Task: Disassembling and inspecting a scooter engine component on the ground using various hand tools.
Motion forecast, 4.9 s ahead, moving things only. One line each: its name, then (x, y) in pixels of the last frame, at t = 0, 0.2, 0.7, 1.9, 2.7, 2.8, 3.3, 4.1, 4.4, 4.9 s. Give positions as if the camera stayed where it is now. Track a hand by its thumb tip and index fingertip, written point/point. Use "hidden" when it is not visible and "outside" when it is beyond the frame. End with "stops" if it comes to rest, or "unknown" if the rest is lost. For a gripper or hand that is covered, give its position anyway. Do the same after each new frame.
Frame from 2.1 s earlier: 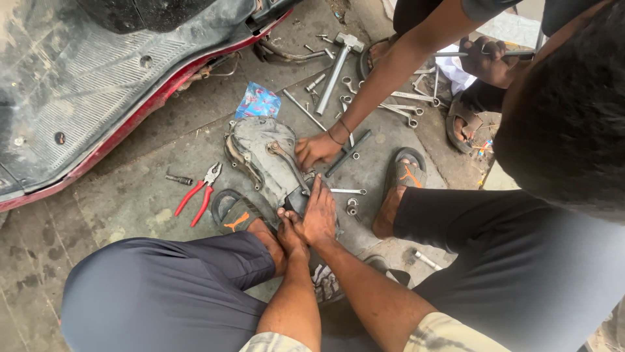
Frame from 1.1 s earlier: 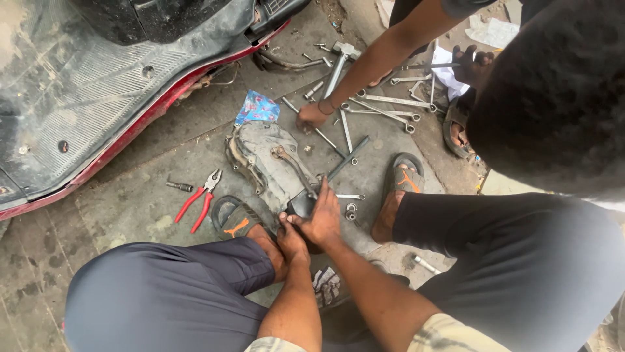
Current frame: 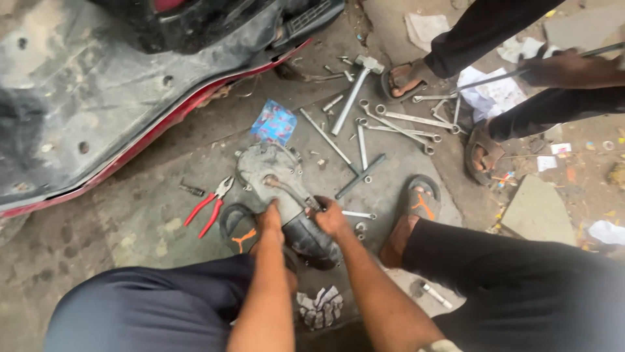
grey metal engine casing with cover and kick lever: (286, 200) (286, 198) (286, 197) (279, 195) (273, 192) (276, 192) (274, 189) (277, 185) (290, 183) (306, 182)
left hand: (275, 199)/(273, 211) (268, 188)/(250, 204) (250, 149)/(235, 147) (231, 152)/(229, 156) (243, 154)/(229, 155) (245, 155)/(228, 155) (246, 154)/(227, 150) (252, 159)/(232, 151) (261, 148)/(243, 136) (273, 170)/(274, 167)
right hand: (306, 210)/(312, 198) (305, 208)/(313, 195) (305, 210)/(310, 195) (303, 210)/(306, 189) (283, 191)/(296, 172) (280, 175)/(299, 160) (267, 181)/(291, 150) (272, 181)/(297, 149) (288, 172)/(306, 142) (319, 217)/(359, 177)

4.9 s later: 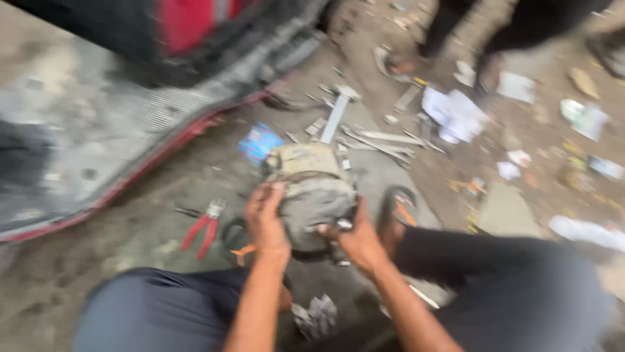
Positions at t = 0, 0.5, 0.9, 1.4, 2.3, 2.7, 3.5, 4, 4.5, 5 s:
grey metal engine casing with cover and kick lever: (311, 200) (345, 230) (360, 239) (348, 227) (328, 220) (321, 222) (329, 221) (328, 230) (320, 234) (326, 231)
left hand: (282, 191)/(283, 188) (339, 268)/(339, 268) (363, 277)/(349, 210) (364, 259)/(336, 204) (341, 230)/(320, 198) (341, 220)/(320, 193) (338, 227)/(319, 209) (341, 241)/(325, 218) (324, 236)/(311, 207) (336, 244)/(323, 209)
right hand: (324, 232)/(356, 195) (378, 240)/(390, 230) (386, 240)/(386, 214) (373, 238)/(383, 202) (347, 254)/(352, 212) (353, 234)/(354, 209) (359, 249)/(348, 216) (354, 262)/(346, 221) (346, 275)/(337, 242) (373, 273)/(346, 245)

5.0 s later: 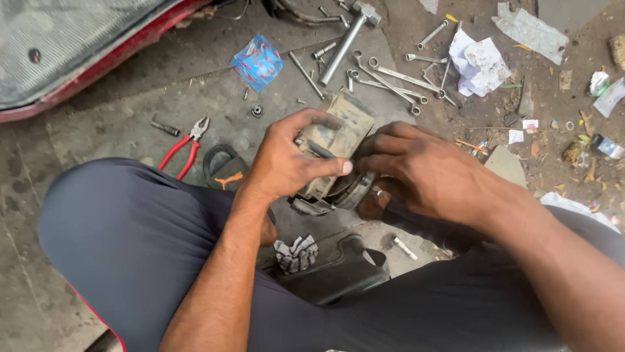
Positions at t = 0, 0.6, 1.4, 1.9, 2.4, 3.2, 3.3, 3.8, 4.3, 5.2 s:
grey metal engine casing with cover and kick lever: (337, 152) (342, 149) (343, 159) (358, 155) (362, 139) (344, 127) (338, 129) (330, 132) (360, 162) (367, 155)
left hand: (346, 168)/(336, 127) (353, 174)/(340, 119) (348, 182)/(337, 123) (353, 174)/(346, 123) (364, 168)/(364, 142) (359, 180)/(348, 122) (350, 174)/(348, 121) (371, 171)/(357, 120) (369, 156)/(366, 97) (373, 170)/(368, 115)
right hand: (385, 203)/(359, 169) (408, 194)/(368, 166) (396, 194)/(371, 175) (413, 199)/(380, 177) (425, 190)/(388, 165) (377, 173)/(380, 132) (374, 164)/(377, 123) (374, 147)/(362, 105) (380, 132)/(375, 77) (386, 128)/(373, 95)

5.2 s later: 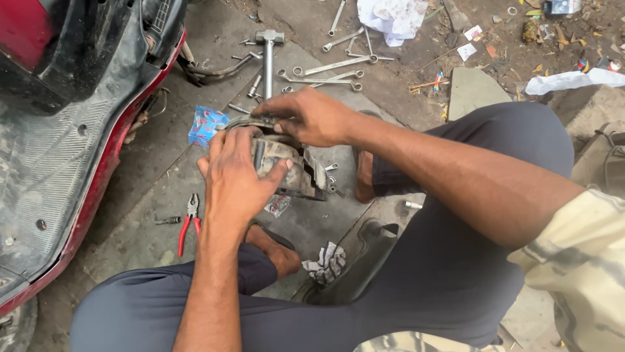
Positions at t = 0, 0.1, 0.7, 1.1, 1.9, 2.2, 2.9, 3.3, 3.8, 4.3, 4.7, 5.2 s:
grey metal engine casing with cover and kick lever: (278, 158) (282, 161) (282, 162) (282, 159) (279, 160) (277, 159) (273, 175) (259, 164) (258, 161) (265, 181) (274, 177) (271, 159)
left hand: (288, 168)/(257, 131) (289, 171)/(260, 132) (288, 181)/(265, 145) (287, 178)/(265, 143) (278, 178)/(255, 148) (283, 174)/(260, 147) (238, 149)/(235, 139) (233, 135)/(226, 130) (234, 133)/(229, 130) (249, 152)/(250, 144) (258, 146)/(256, 136) (253, 125)/(252, 124)
right hand: (282, 130)/(255, 113) (282, 130)/(256, 115) (279, 137)/(256, 120) (275, 134)/(263, 115) (287, 205)/(278, 140) (292, 206)/(279, 138) (309, 211)/(280, 159) (308, 191)/(280, 136) (303, 180)/(271, 131) (316, 215)/(287, 160) (318, 214)/(292, 158) (321, 188)/(297, 140)

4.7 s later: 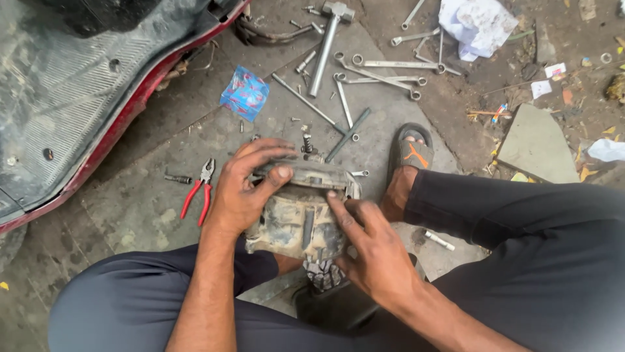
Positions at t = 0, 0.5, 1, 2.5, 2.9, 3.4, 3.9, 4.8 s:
grey metal engine casing with cover and kick lever: (301, 210) (303, 190) (302, 183) (312, 195) (315, 198) (316, 201) (317, 204) (316, 198)
left hand: (292, 171)/(291, 155) (293, 146)/(290, 139) (268, 131)/(286, 138) (308, 178)/(308, 147) (312, 179)/(306, 150) (316, 184)/(308, 153) (321, 188)/(312, 156) (317, 182)/(311, 152)
right hand: (339, 261)/(329, 195) (351, 234)/(341, 177) (352, 219)/(343, 172) (351, 250)/(346, 208) (350, 252)/(346, 211) (346, 262)/(341, 191) (347, 268)/(339, 203) (347, 261)/(339, 189)

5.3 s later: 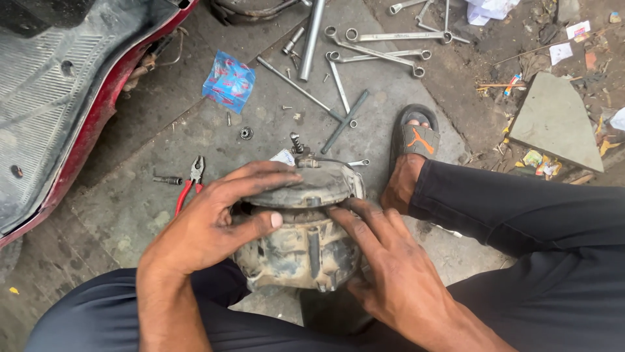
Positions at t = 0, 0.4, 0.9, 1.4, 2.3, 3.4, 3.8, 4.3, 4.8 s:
grey metal engine casing with cover and kick lever: (303, 227) (304, 227) (301, 234) (305, 227) (303, 221) (306, 232) (307, 239) (301, 236) (306, 233)
left hand: (280, 223)/(294, 181) (278, 222)/(289, 185) (271, 240)/(285, 192) (274, 217)/(281, 184) (276, 207)/(273, 176) (287, 214)/(286, 185) (297, 220)/(294, 187) (289, 226)/(289, 188) (292, 223)/(290, 186)
right hand: (356, 286)/(336, 207) (366, 282)/(339, 206) (365, 295)/(343, 219) (364, 295)/(359, 216) (339, 279)/(355, 196) (329, 309)/(332, 233) (329, 315)/(337, 241) (325, 298)/(331, 221) (324, 297)/(328, 227)

